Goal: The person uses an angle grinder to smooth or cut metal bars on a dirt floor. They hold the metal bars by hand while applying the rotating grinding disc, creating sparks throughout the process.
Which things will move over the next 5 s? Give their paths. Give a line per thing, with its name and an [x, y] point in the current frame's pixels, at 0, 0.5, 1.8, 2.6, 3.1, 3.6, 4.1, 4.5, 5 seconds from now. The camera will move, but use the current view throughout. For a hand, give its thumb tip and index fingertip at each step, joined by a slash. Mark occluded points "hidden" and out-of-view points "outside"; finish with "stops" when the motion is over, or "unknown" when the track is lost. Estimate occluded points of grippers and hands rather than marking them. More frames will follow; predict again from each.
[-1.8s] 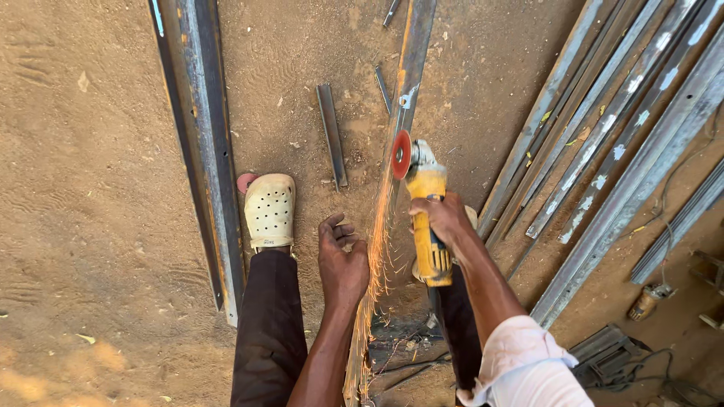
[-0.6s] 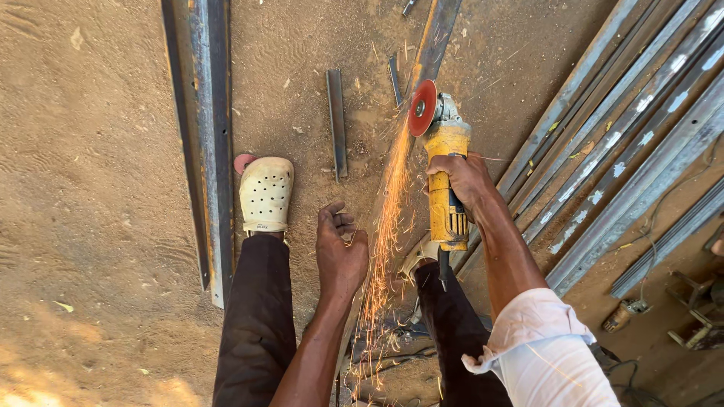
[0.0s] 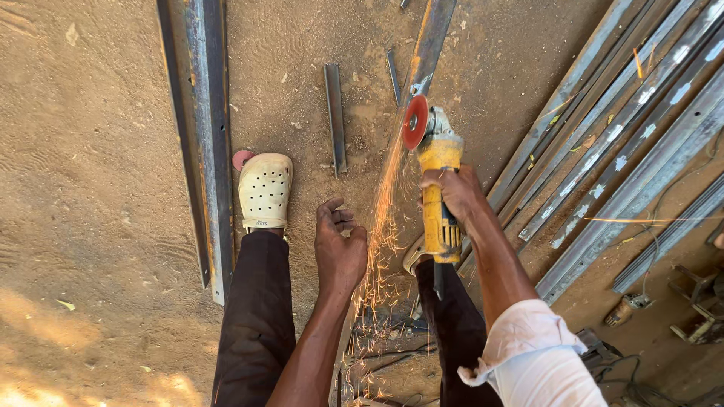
yellow angle grinder with red disc: [439, 177] [429, 199] [425, 207] [423, 211] [425, 209] [427, 202] [431, 197] [433, 194] [436, 186]
left hand: [359, 235]/[344, 202] [367, 199]/[352, 167] [435, 257]/[424, 262] [432, 261]/[418, 269] [364, 188]/[351, 179] [370, 193]/[357, 181] [373, 193]/[359, 184] [371, 196]/[358, 187] [370, 201]/[359, 191]
right hand: [418, 180]/[419, 175] [410, 197]/[409, 196] [412, 211]/[413, 207] [408, 213]/[410, 216] [407, 208]/[404, 209] [410, 204]/[410, 203] [414, 198]/[414, 198] [415, 194]/[415, 195] [417, 188]/[417, 186]

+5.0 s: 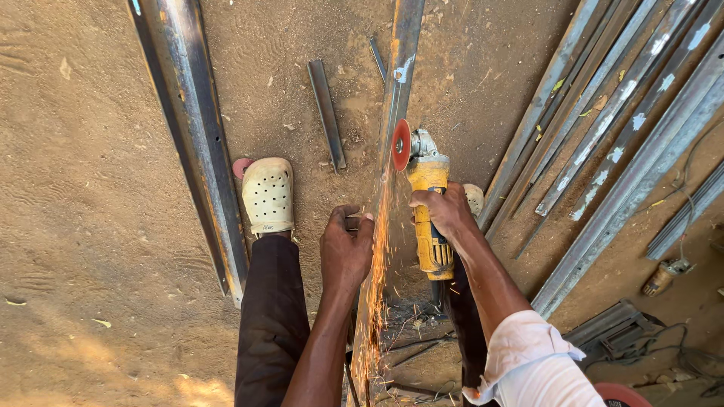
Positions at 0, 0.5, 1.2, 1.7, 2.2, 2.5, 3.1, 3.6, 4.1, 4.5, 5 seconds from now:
yellow angle grinder with red disc: [430, 197] [434, 188] [437, 180] [438, 173] [443, 167] [442, 165] [430, 194] [422, 206] [430, 184] [435, 164] [431, 177]
left hand: [367, 220]/[357, 210] [369, 220]/[358, 211] [372, 221]/[361, 213] [371, 224]/[360, 217] [373, 226]/[362, 219] [371, 225]/[360, 217] [371, 208]/[358, 201] [365, 200]/[352, 192] [365, 217]/[354, 210] [364, 229]/[353, 222] [365, 225]/[354, 216]
right hand: [412, 201]/[412, 198] [416, 192]/[418, 190] [417, 181]/[419, 181] [417, 174]/[419, 172] [424, 170]/[424, 166] [422, 168]/[424, 163] [412, 198]/[414, 197] [404, 202]/[403, 204] [409, 184]/[409, 182] [415, 167]/[416, 163] [412, 180]/[413, 177]

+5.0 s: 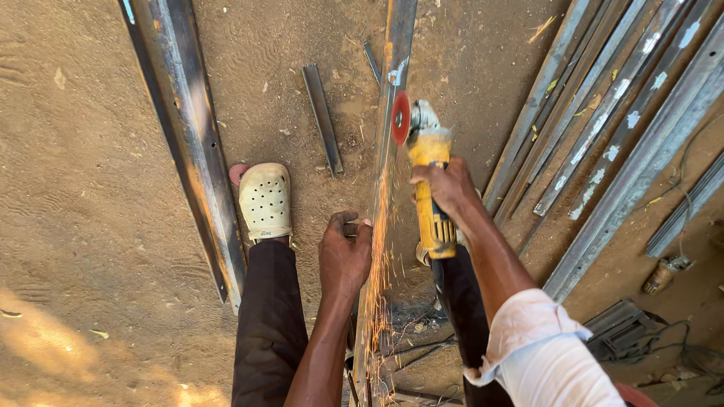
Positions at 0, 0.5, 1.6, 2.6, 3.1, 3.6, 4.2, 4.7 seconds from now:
yellow angle grinder with red disc: [431, 173] [425, 209] [428, 200] [427, 195] [427, 192] [428, 190] stops
left hand: [365, 223]/[354, 215] [440, 280]/[404, 236] [456, 287]/[423, 236] [430, 313]/[410, 267] [417, 315]/[393, 257] [416, 314]/[391, 259] [413, 322]/[396, 268] [415, 323]/[395, 270]
right hand: [412, 176]/[413, 174] [409, 213]/[411, 214] [412, 203]/[413, 206] [409, 196]/[411, 199] [410, 194]/[410, 195] [410, 192]/[410, 193] stops

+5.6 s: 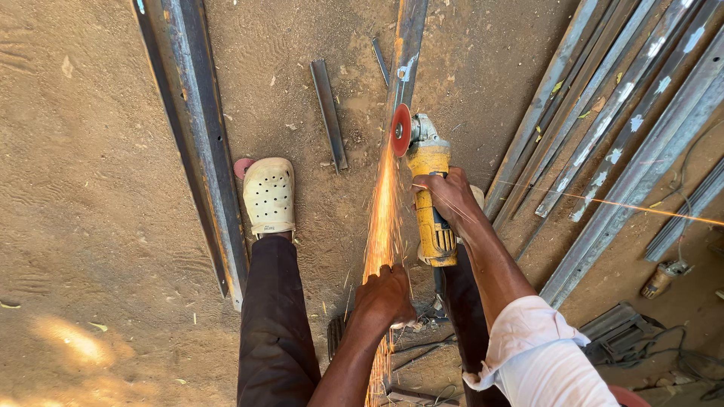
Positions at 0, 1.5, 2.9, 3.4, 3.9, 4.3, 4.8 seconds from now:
yellow angle grinder with red disc: [431, 183] [435, 178] [436, 173] [436, 171] stops
left hand: [410, 325]/[393, 271] [405, 247]/[399, 237] [407, 248]/[401, 238] [406, 250]/[400, 241] stops
right hand: [416, 185]/[415, 187] [417, 180]/[417, 177] [416, 174]/[418, 172] stops

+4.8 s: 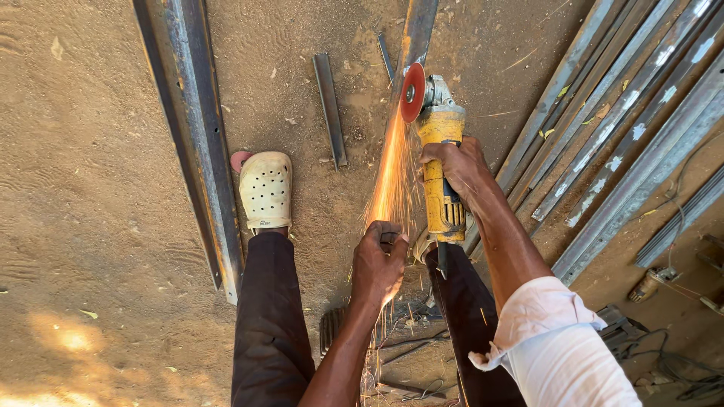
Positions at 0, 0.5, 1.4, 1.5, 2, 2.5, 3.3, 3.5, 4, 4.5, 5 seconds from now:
yellow angle grinder with red disc: [441, 153] [445, 152] [444, 150] [444, 151] [442, 157] [441, 181] [439, 189] [439, 191] [439, 181] [443, 170] [445, 166]
left hand: [403, 240]/[397, 232] [404, 244]/[398, 234] [402, 241]/[396, 233] [403, 240]/[396, 231] [403, 229]/[399, 231] [432, 217]/[424, 224] [449, 224]/[438, 237] [450, 225]/[436, 236] [448, 215]/[434, 226] [451, 207]/[431, 214] [457, 204]/[436, 212]
right hand: [425, 159]/[425, 157] [426, 159]/[427, 158] [427, 157]/[428, 154] [427, 156]/[427, 153] [427, 164]/[427, 161] [425, 186]/[426, 186] [426, 195]/[425, 190] [427, 195]/[425, 192] [425, 185]/[424, 185] [427, 174]/[429, 173] [431, 171]/[430, 170]

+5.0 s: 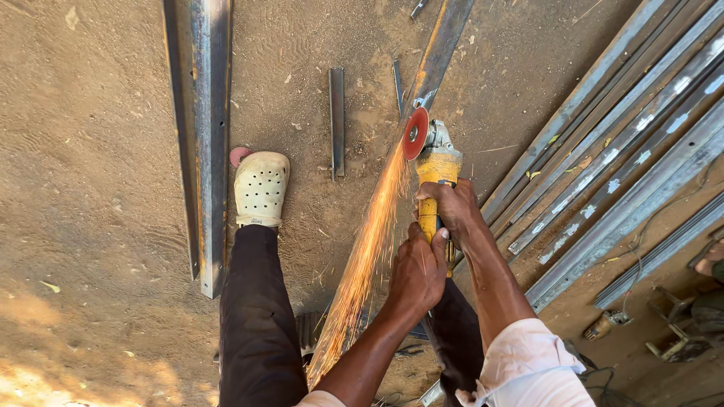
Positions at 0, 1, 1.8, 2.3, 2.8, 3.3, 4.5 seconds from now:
yellow angle grinder with red disc: [437, 190] [438, 186] [427, 202] [429, 206] stops
left hand: [443, 229]/[422, 233] [445, 224]/[424, 231] [433, 239]/[414, 236] [432, 242]/[405, 238] [432, 248]/[416, 249] [432, 244]/[415, 247] [428, 248]/[409, 249]
right hand: [422, 192]/[421, 191] [422, 189]/[424, 186] [412, 205]/[412, 202] [414, 208]/[413, 208] stops

